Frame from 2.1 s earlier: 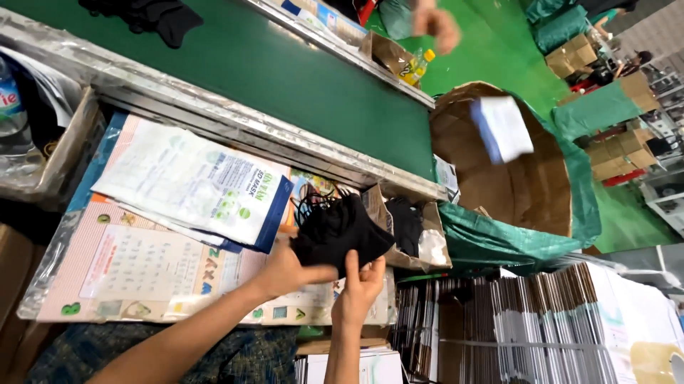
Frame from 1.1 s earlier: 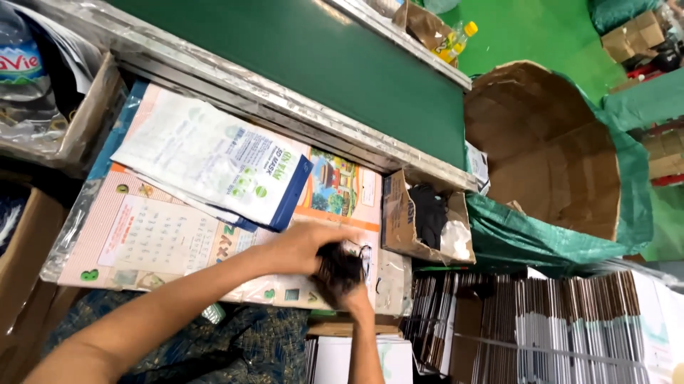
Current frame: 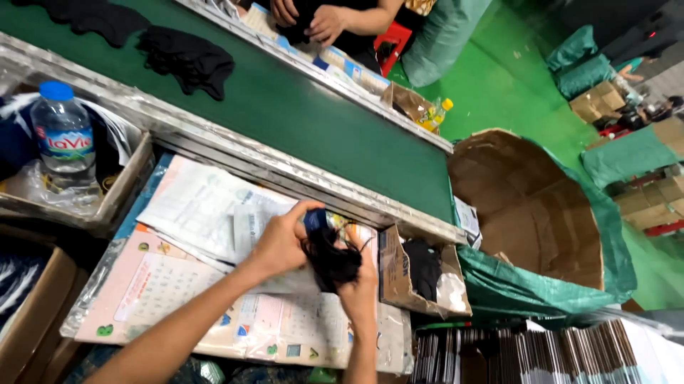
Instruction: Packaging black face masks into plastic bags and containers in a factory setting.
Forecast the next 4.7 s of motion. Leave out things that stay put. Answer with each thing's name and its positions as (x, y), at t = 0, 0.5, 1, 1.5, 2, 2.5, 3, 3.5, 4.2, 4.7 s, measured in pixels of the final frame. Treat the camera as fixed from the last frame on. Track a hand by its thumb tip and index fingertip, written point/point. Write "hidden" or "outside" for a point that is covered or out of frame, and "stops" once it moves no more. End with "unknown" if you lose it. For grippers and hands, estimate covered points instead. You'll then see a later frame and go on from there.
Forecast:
white and blue mask bag: (276, 243) (304, 272) (317, 277) (476, 185) hidden hidden hidden hidden hidden hidden
stack of black face masks: (189, 60) (189, 60) (189, 60) (189, 60) (198, 49) (329, 262) (345, 277) (326, 314) (333, 305) (353, 294)
left hand: (317, 252)/(325, 211) (336, 269)/(339, 246) (358, 268)/(351, 262) (294, 146)/(287, 120) (216, 79)/(217, 68) (295, 235)/(296, 207) (329, 312)/(336, 266) (315, 323)/(319, 275) (319, 299)/(325, 286) (276, 245)/(279, 242)
right hand: (328, 267)/(334, 248) (343, 278)/(344, 270) (365, 271)/(368, 275) (490, 245)/(479, 237) (398, 247)/(403, 236) (356, 259)/(359, 233) (363, 288)/(378, 271) (317, 324)/(336, 292) (323, 313)/(331, 297) (341, 304)/(362, 283)

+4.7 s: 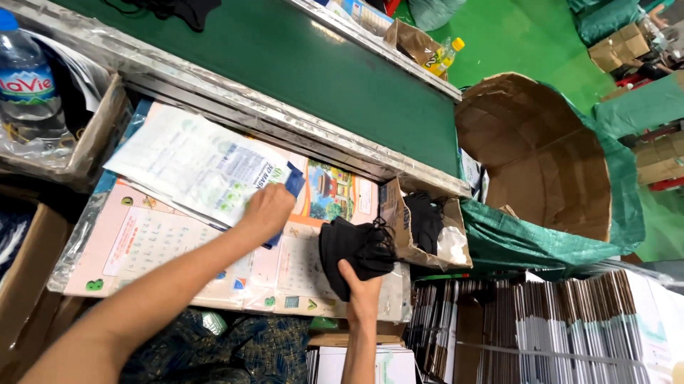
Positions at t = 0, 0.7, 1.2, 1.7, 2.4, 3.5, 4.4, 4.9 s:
white and blue mask bag: (244, 183) (293, 213) (311, 256) (362, 244) (579, 166) (579, 166) hidden hidden
small bunch of black face masks: (423, 221) (423, 221) (423, 221) (423, 221) (407, 223) (427, 204) (419, 220) (419, 220)
white and blue mask bag: hidden hidden (255, 197) (255, 197) (255, 197) (255, 197) (244, 177) (231, 170)
left hand: (276, 204)/(279, 201) (338, 247)/(347, 211) (342, 253)/(341, 229) (348, 237)/(348, 231) (426, 184)/(426, 180) (440, 188)/(439, 179) (280, 212)/(276, 183) (248, 52)/outside
right hand: (342, 263)/(363, 243) (334, 253)/(339, 242) (348, 259)/(345, 251) (365, 247)/(371, 246) (422, 221)/(429, 201) (465, 209)/(483, 197) (402, 215)/(405, 207) unknown

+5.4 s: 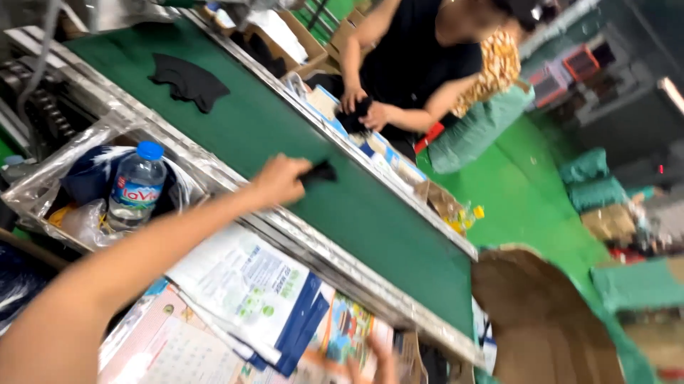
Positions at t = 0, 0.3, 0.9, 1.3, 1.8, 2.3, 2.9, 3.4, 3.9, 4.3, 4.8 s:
stack of black face masks: (315, 174) (331, 345) outside outside outside outside outside outside (339, 364) (366, 358) hidden
white and blue mask bag: (260, 295) (260, 295) (260, 295) (260, 295) (260, 295) (260, 295) (250, 299) (250, 292) (254, 339) (290, 362) (297, 370)
left hand: (300, 182)/(303, 175) (327, 340)/(333, 311) outside outside/(336, 376) outside outside (301, 317)/(295, 300) (293, 303)/(285, 300) (309, 344)/(306, 345) (332, 335)/(343, 294) unknown
right hand: (367, 380)/(395, 355) (355, 329)/(360, 294) outside outside outside outside outside/(360, 379) outside/(360, 372) (325, 354)/(328, 345) (340, 362)/(357, 349) unknown

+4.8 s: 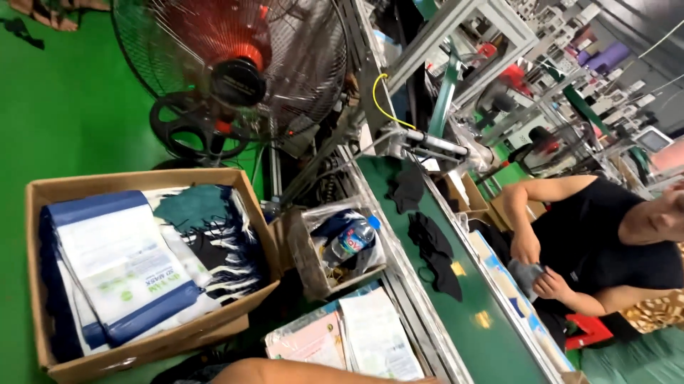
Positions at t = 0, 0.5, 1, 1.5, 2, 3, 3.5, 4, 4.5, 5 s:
white and blue mask bag: outside outside outside outside outside (428, 373) (404, 373) (397, 357) (395, 355) (393, 367)

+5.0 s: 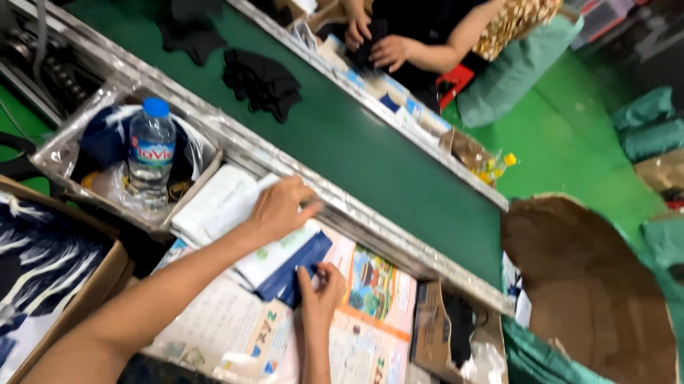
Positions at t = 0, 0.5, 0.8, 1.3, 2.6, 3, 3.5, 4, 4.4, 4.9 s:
white and blue mask bag: (273, 245) (266, 242) (266, 242) (266, 242) (266, 242) (264, 235) (302, 290) (337, 370) (358, 363) (396, 305)
stack of black face masks: (262, 82) (289, 82) (354, 230) hidden (362, 342) (378, 345) (398, 357) hidden hidden hidden
left hand: (316, 207)/(311, 195) (286, 107)/(289, 91) (345, 229)/(360, 204) (337, 294)/(337, 269) (348, 311)/(353, 283) (299, 259)/(298, 257) (337, 293)/(351, 250) (370, 381)/(394, 319) (384, 355)/(383, 332) (382, 209)/(384, 192)
right hand: (302, 272)/(320, 267) (346, 275)/(358, 267) (381, 245)/(402, 220) unknown

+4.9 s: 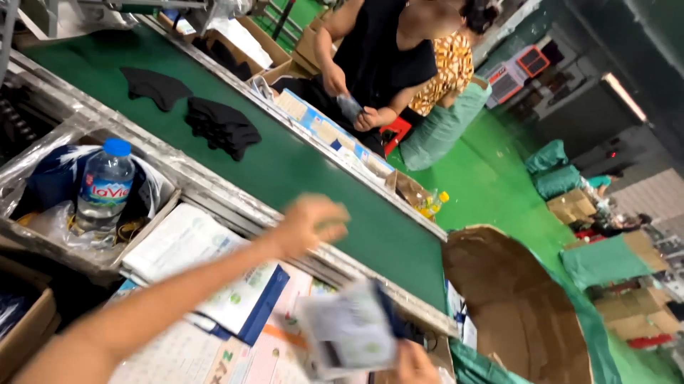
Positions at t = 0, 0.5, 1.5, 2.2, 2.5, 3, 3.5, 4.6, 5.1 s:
white and blue mask bag: (351, 329) (463, 310) hidden hidden hidden hidden hidden hidden hidden
stack of black face masks: (222, 126) (246, 117) (359, 358) outside (325, 368) (357, 372) (332, 369) outside outside
white and blue mask bag: (235, 286) (235, 286) (235, 286) (235, 286) (235, 286) (246, 287) (258, 291) (300, 375) (310, 353)
left hand: (335, 235)/(336, 220) (249, 145)/(249, 132) (323, 378)/(326, 349) outside/(316, 361) (298, 357)/(308, 342) (283, 330)/(283, 310) (276, 337)/(274, 337) (317, 355)/(309, 371) (316, 347)/(311, 353)
right hand: (389, 347)/(394, 344) (420, 337)/(419, 327) (355, 362)/(368, 345) (314, 361)/(322, 335) (297, 366)/(311, 340) (335, 373)/(358, 358) (306, 369)/(307, 357) (332, 377)/(332, 362) (331, 373)/(349, 360)

